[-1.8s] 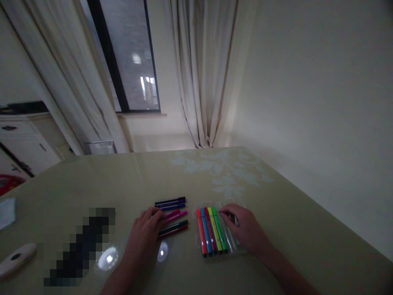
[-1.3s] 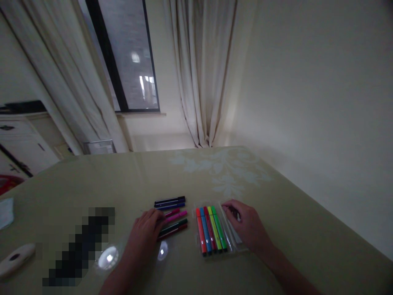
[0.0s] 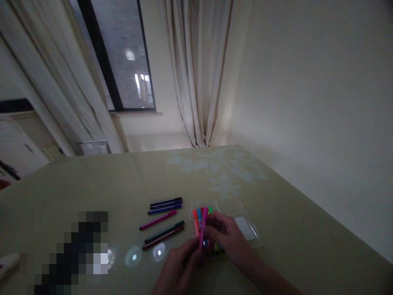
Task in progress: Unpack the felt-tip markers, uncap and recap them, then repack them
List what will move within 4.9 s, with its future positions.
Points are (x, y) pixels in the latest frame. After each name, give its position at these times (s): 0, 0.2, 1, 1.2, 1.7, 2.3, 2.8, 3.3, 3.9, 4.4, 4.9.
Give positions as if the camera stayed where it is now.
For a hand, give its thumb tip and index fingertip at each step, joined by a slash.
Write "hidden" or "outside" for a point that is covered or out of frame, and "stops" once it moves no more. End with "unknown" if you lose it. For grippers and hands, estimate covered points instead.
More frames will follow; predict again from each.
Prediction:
magenta felt-tip marker: (202, 229) (207, 229) (222, 224) (219, 225) (223, 229) (216, 225) (213, 223) stops
deep pink felt-tip marker: (158, 220) (158, 220) (158, 220) (158, 220) (158, 220) (158, 220) (166, 213) (221, 210) (220, 221) stops
black smartphone: (71, 257) (71, 257) (71, 257) (71, 257) (71, 257) (71, 257) (71, 257) (71, 257) (71, 257) (75, 247) (75, 239)
left hand: (203, 250)/(210, 241) (207, 255)/(213, 250) (195, 257)/(209, 243) (194, 255)/(208, 243) (206, 258)/(214, 230) (201, 250)/(204, 229) (160, 220)/(163, 220) (195, 243)/(200, 229) (198, 248)/(205, 233) (100, 233)/(78, 235) (93, 227)/(69, 231)
right hand: (202, 227)/(202, 224) (204, 224)/(206, 222) (216, 215)/(215, 212) (215, 216)/(214, 214) (218, 222)/(220, 218) (214, 218)/(213, 217) (211, 216)/(207, 217) (222, 200)/(217, 202) (217, 211)/(218, 213) (218, 211)/(220, 216) (219, 212)/(221, 218)

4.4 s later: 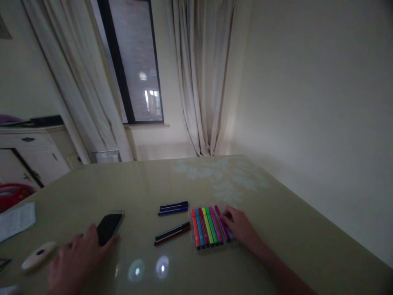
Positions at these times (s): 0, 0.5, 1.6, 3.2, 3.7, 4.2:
black smartphone: (98, 239) (99, 233) hidden (105, 227) (108, 229) (112, 231)
right hand: (221, 215)/(223, 221) (222, 216)/(224, 222) (222, 216)/(226, 223) (221, 216)/(224, 223) (223, 230)/(217, 219) (226, 233)/(214, 218)

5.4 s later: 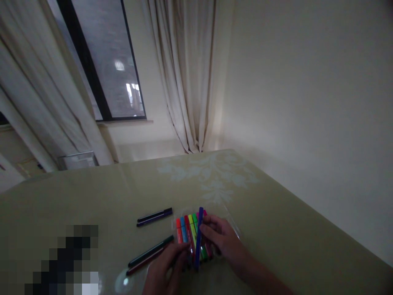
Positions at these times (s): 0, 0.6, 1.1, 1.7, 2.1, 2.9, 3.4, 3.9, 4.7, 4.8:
blue felt-tip marker: (199, 237) (221, 226) (217, 230) stops
dark green felt-tip marker: (152, 251) (152, 251) (163, 243) (179, 246) (192, 241) (221, 230) stops
brown felt-tip marker: (150, 258) (150, 258) (150, 258) (150, 258) (150, 258) (152, 244) (183, 236) (189, 246) (227, 229) (227, 229)
left hand: (186, 253)/(190, 246) (194, 270)/(196, 249) (160, 244)/(165, 239) (181, 247)/(180, 242) (187, 254)/(186, 248) (152, 243)/(153, 248) (180, 247)/(183, 236) (193, 259)/(188, 246) (193, 268)/(197, 246) (193, 268)/(196, 245)
right hand: (200, 224)/(196, 223) (215, 216)/(217, 218) (213, 222)/(216, 227) (191, 241)/(189, 241) (195, 235)/(193, 231) (217, 221)/(219, 224) (195, 234)/(191, 234) (190, 238)/(185, 236) (222, 221)/(224, 223) (222, 220)/(224, 223)

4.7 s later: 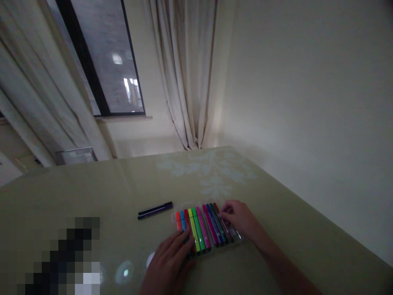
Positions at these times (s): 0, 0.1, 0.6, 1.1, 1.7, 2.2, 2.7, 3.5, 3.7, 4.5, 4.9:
dark purple felt-tip marker: (155, 212) (155, 212) (152, 224) (194, 225) (229, 220) stops
black felt-tip marker: (155, 208) (155, 208) (155, 208) (155, 208) (155, 214) (170, 213) (195, 226) (232, 213) (232, 217) stops
left hand: (193, 258)/(196, 237) (192, 257)/(195, 237) (145, 228)/(152, 221) (186, 242)/(188, 235) (147, 224)/(148, 218) (162, 224)/(164, 223) (191, 244)/(188, 242) (182, 245)/(179, 226) (181, 246)/(178, 225) (181, 247)/(178, 226) (189, 257)/(193, 231)
right hand: (221, 215)/(222, 216) (220, 214)/(222, 216) (217, 206)/(218, 212) (195, 219)/(192, 223) (222, 210)/(224, 217) (220, 210)/(223, 212) (194, 228)/(188, 225) (229, 206)/(227, 212) (228, 210)/(228, 215) (229, 212)/(231, 215) (225, 206)/(224, 207)

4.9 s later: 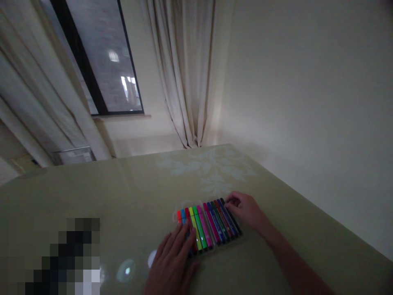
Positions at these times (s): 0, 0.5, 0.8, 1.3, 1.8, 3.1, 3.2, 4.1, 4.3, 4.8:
clear plastic marker case: (208, 225) (208, 225) (208, 225) (208, 225) (208, 226) (188, 235) stops
left hand: (191, 256)/(194, 230) (190, 252)/(197, 235) (196, 253)/(202, 231) (192, 250)/(206, 239) (177, 240)/(171, 226) (182, 256)/(184, 227) (181, 255)/(183, 226) (180, 253)/(183, 224) stops
right hand: (226, 204)/(225, 205) (210, 208)/(208, 205) (208, 211)/(204, 204) (208, 211)/(203, 205) (226, 194)/(226, 200) (195, 256)/(180, 243) (196, 256)/(179, 242) (200, 228)/(196, 207) (202, 222)/(196, 209) (201, 221)/(194, 209)

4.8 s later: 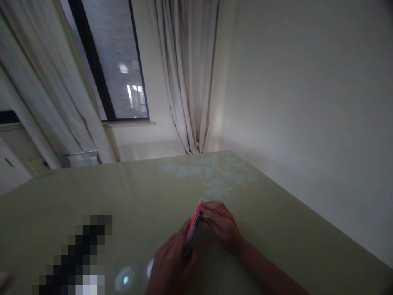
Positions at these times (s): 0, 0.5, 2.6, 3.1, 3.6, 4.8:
clear plastic marker case: (193, 231) (192, 221) (244, 192) (244, 192) hidden (188, 239)
right hand: (205, 218)/(198, 207) (208, 211)/(200, 200) (221, 206)/(213, 199) (221, 205)/(213, 199) unknown

